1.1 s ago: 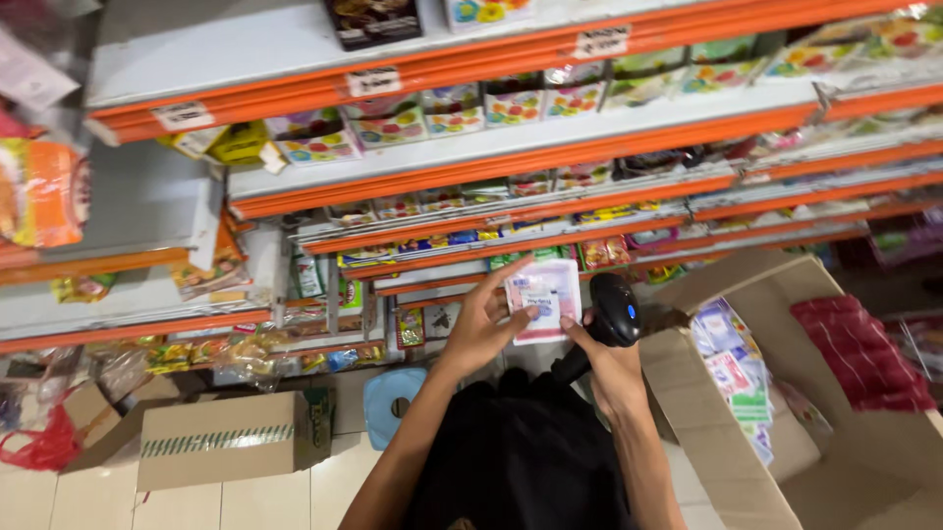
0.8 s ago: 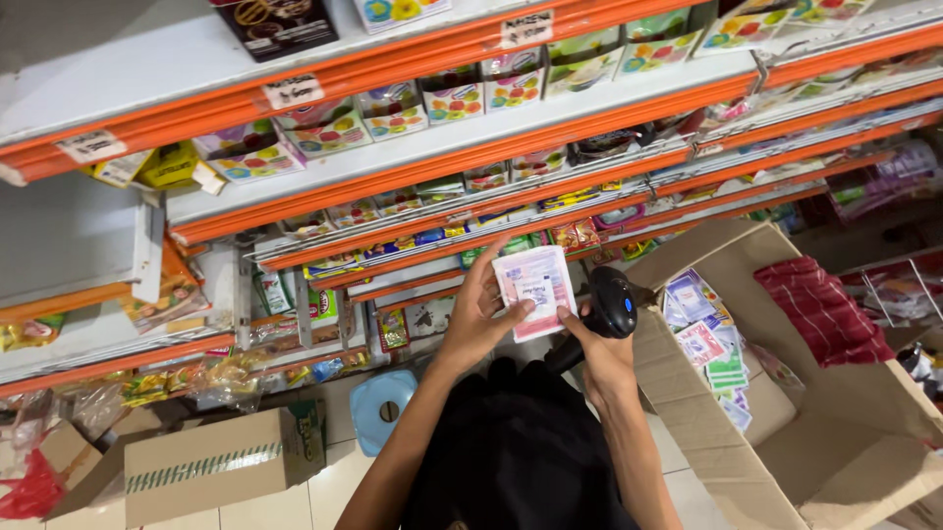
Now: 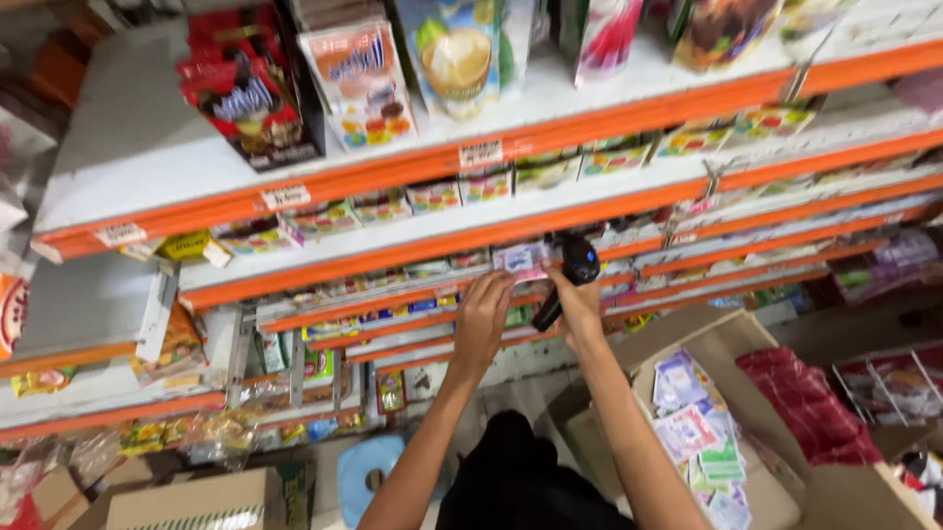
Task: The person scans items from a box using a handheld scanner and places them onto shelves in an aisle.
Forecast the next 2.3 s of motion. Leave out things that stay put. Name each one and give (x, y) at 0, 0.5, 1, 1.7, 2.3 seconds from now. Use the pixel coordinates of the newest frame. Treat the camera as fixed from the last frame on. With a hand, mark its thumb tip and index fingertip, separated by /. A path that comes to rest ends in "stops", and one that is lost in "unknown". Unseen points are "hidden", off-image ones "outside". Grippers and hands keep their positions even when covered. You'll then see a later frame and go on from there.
black handheld barcode scanner: (575, 266) (569, 252) (574, 252) (569, 255) (598, 260)
left hand: (511, 294)/(513, 282) (502, 259)/(504, 247) (518, 245)/(499, 219) (521, 260)/(508, 231) (541, 268)/(533, 234)
right hand: (545, 267)/(557, 266) (544, 249)/(549, 246) (538, 253)/(549, 235) (538, 253)/(547, 248) (567, 262)/(579, 255)

